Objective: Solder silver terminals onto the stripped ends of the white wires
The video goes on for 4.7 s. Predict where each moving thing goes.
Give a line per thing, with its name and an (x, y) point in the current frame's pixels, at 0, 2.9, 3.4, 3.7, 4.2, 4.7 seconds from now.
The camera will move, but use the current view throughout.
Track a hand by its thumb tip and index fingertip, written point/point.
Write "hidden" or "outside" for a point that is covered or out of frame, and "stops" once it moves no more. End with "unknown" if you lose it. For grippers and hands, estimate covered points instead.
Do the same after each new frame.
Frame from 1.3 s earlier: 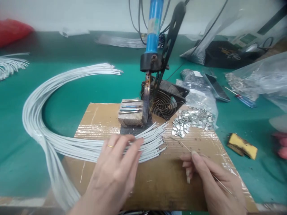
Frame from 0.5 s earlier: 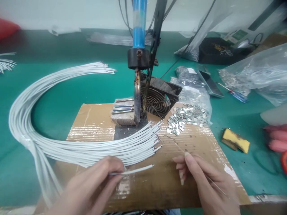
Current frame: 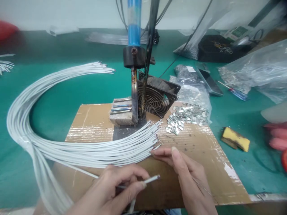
white wire: (146, 182) hidden (126, 171) (122, 173) (125, 173) (124, 172)
thin solder wire: (196, 181) hidden hidden hidden (175, 178) (179, 177)

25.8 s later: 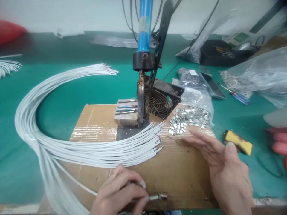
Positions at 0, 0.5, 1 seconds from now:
white wire: hidden (137, 174) (156, 181)
right hand: (228, 137)/(194, 135) (203, 138)/(192, 142) (180, 128)/(183, 127)

